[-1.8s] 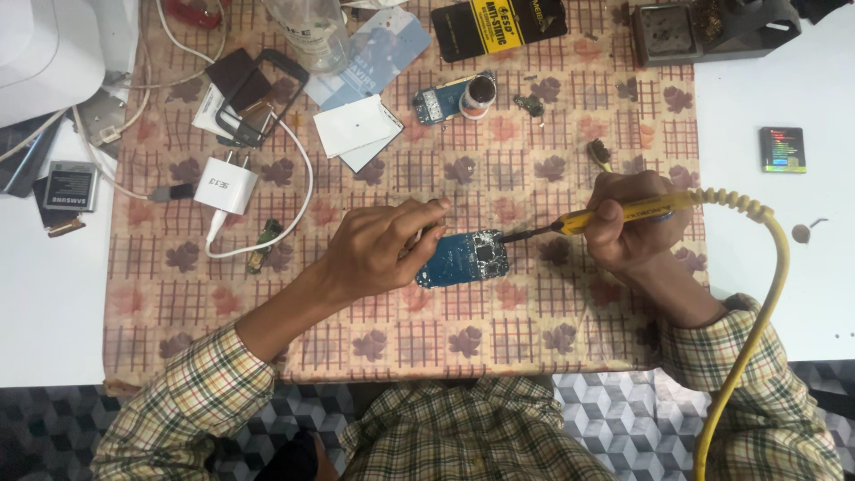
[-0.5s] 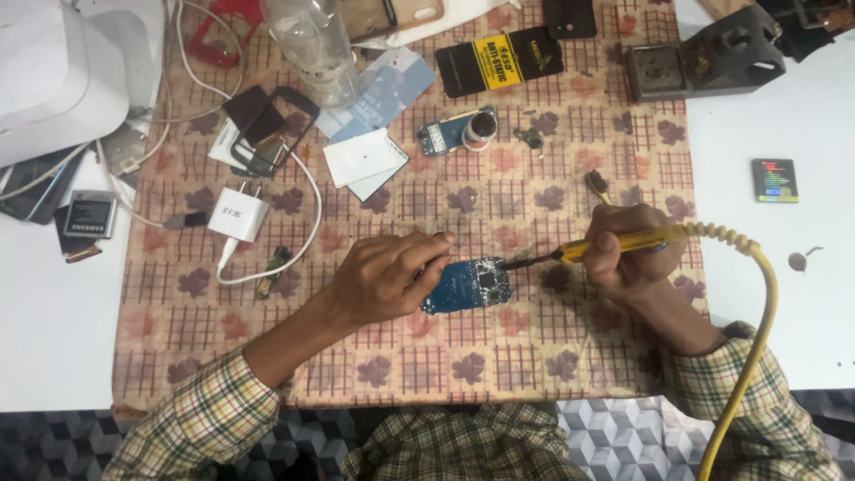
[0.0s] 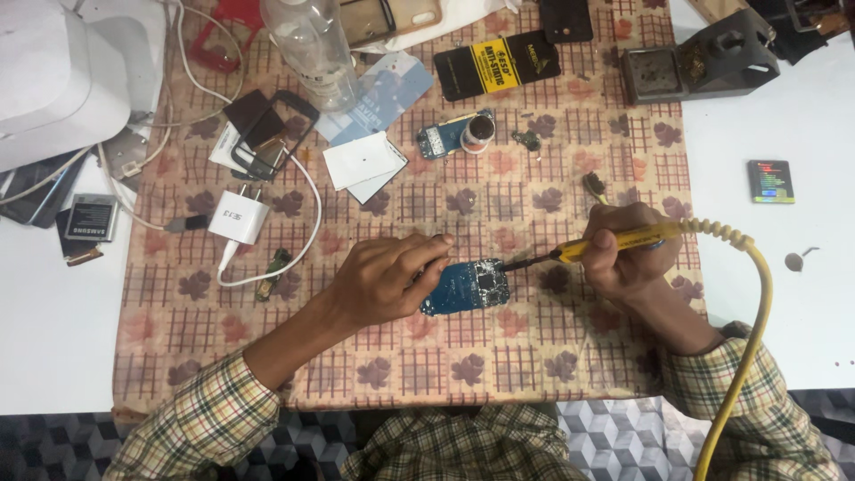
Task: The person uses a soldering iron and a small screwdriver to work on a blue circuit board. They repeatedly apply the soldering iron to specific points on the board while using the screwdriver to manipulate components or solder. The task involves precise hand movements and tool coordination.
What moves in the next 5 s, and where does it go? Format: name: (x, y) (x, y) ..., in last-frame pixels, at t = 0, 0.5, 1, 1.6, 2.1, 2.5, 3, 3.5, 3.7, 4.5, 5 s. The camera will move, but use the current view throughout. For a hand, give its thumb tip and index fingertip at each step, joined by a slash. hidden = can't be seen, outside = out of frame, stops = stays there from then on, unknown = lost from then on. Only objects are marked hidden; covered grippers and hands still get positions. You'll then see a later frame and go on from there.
yellow soldering iron: (593, 246) (591, 245) (590, 244) (591, 244) (593, 244) (592, 244) (591, 246) (598, 246) (592, 240) (599, 280) (605, 278)
left hand: (443, 261)/(438, 242) (442, 259)/(439, 241) (444, 259)/(440, 241) (444, 260)/(440, 239) (445, 257)/(439, 239) (445, 258)/(440, 239) (446, 259)/(442, 241) (445, 254)/(443, 230) (436, 258)/(440, 233) (430, 272)/(409, 229) (425, 268)/(403, 226)
right hand: (599, 224)/(613, 224) (599, 223)/(601, 226) (600, 221)/(603, 223) (600, 219)/(601, 220) (600, 221)/(605, 224) (597, 221)/(601, 222) (599, 223)/(610, 223) (591, 224)/(600, 227) (581, 224)/(589, 221) (595, 261)/(594, 270) (615, 254)/(613, 265)

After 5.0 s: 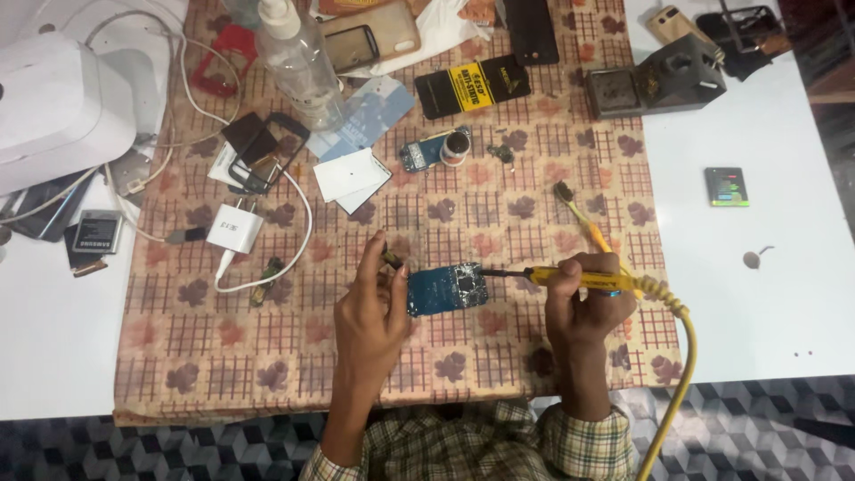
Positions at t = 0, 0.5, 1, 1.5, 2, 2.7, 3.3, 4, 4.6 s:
yellow soldering iron: (564, 278) (544, 260) (548, 241) (556, 237) (538, 180) (518, 189) (563, 221) (551, 236) (539, 231)
left hand: (401, 274)/(378, 235) (414, 252)/(416, 233) (398, 253)/(391, 231) (406, 259)/(399, 238) (405, 257)/(399, 236) (405, 254)/(399, 227) (406, 253)/(400, 227) (407, 251)/(403, 221) (406, 249)/(402, 219)
right hand: (572, 256)/(571, 266) (532, 277)/(525, 273) (553, 225)/(548, 232) (564, 217)/(560, 228) (544, 191)/(533, 172) (515, 197)/(507, 179) (593, 197)/(568, 204) (579, 213)/(558, 226) (563, 218)/(542, 220)

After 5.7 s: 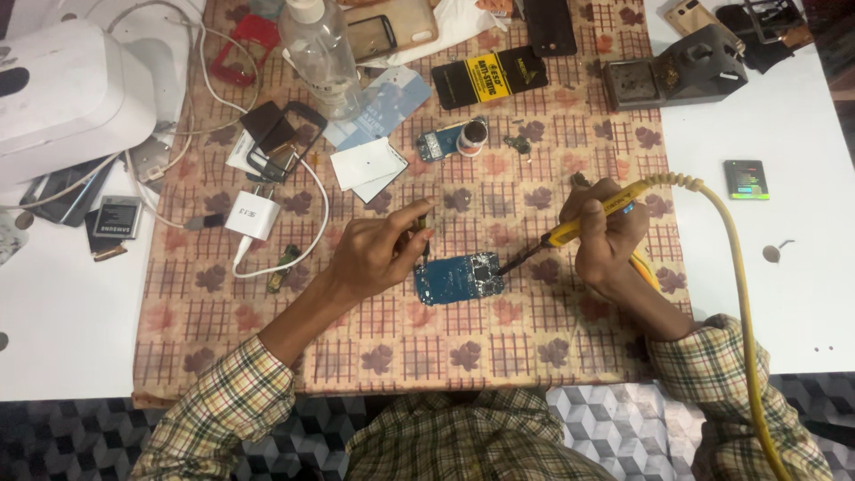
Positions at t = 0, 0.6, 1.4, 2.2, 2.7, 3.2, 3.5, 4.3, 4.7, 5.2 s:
right hand: (595, 199)/(577, 214) (581, 212)/(580, 225) (583, 217)/(576, 221) (581, 215)/(576, 219) (581, 213)/(575, 222) (576, 212)/(572, 224) (577, 212)/(573, 220) (575, 219)/(582, 220) (573, 219)/(578, 230) (568, 221)/(577, 234)

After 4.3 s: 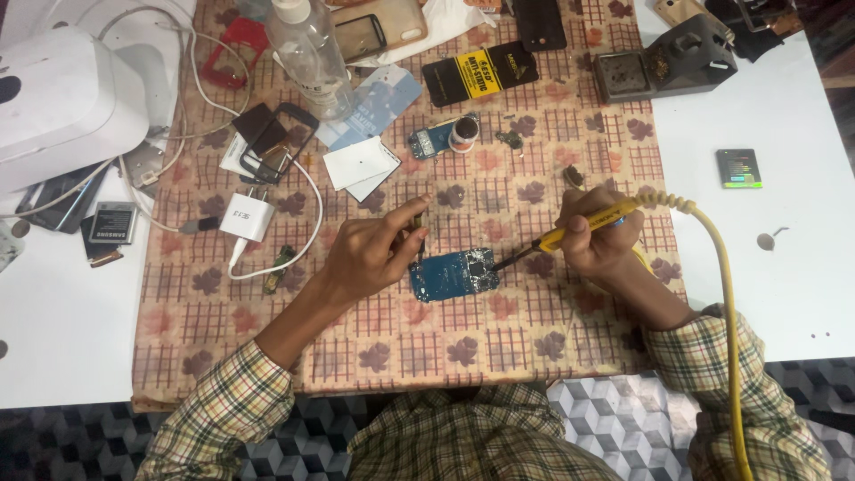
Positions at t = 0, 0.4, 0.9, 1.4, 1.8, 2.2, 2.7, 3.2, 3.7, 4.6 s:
left hand: (424, 230)/(422, 201) (424, 230)/(420, 199) (424, 232)/(420, 202) (429, 235)/(427, 207) (430, 240)/(429, 213) (427, 235)/(425, 205) (427, 235)/(427, 204) (427, 237)/(427, 208) (423, 235)/(423, 211) (442, 300)/(441, 253)
right hand: (570, 212)/(578, 213) (568, 212)/(573, 223) (563, 214)/(573, 227) (571, 216)/(574, 220) (577, 219)/(595, 210) (567, 212)/(572, 215) (565, 216)/(573, 222) (568, 218)/(580, 212) stops

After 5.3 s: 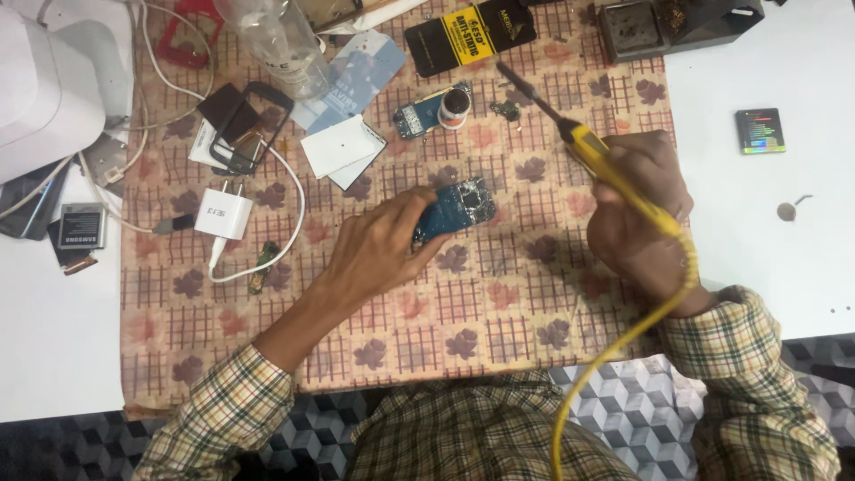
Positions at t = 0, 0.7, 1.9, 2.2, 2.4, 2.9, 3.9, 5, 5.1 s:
yellow soldering iron: (594, 155) (557, 156) (625, 169) (623, 166) (617, 169) (607, 173) (595, 187) stops
small screwdriver: hidden (392, 215) (397, 196) (403, 208) (404, 208) (405, 210) (409, 220) stops
left hand: (443, 233)/(426, 194) (413, 213)/(413, 214) (401, 202)/(407, 180) (410, 210)/(418, 190) (411, 212)/(420, 195) (415, 214)/(421, 196) (423, 222)/(428, 210) stops
right hand: (602, 180)/(622, 151) (552, 169)/(559, 150) (675, 152)/(645, 145) (669, 142)/(635, 149) (650, 146)/(630, 152) (638, 151)/(621, 156) (619, 167)/(614, 168) (619, 181)/(630, 175) (617, 175)/(621, 172)

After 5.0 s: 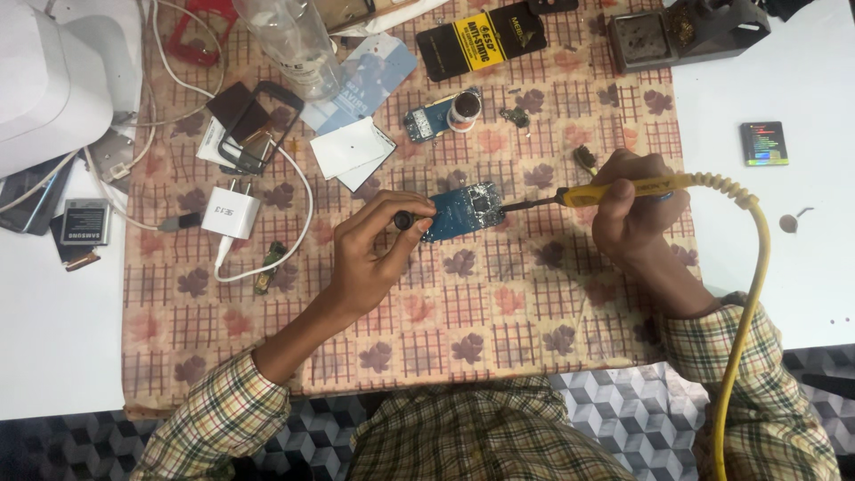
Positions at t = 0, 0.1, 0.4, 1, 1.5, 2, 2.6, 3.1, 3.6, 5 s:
small screwdriver: (410, 220) (410, 221) (409, 219) (400, 205) (399, 205) (383, 190) (395, 193) (391, 181) (396, 191) (394, 188)
left hand: (425, 224)/(430, 212) (425, 223)/(429, 213) (423, 223)/(426, 204) (401, 209)/(382, 161) (392, 207)/(378, 199) (373, 194)/(352, 177) (383, 196)/(373, 178) (399, 199)/(372, 161) (399, 204)/(380, 176) (399, 202)/(380, 168)
right hand: (621, 182)/(632, 176) (619, 176)/(623, 173) (615, 177)/(615, 175) (604, 185)/(608, 183) (606, 187)/(608, 181) (602, 189)/(607, 183) (602, 192)/(608, 183) (606, 186)/(606, 182) (603, 184)/(606, 183) (593, 173)/(606, 176)

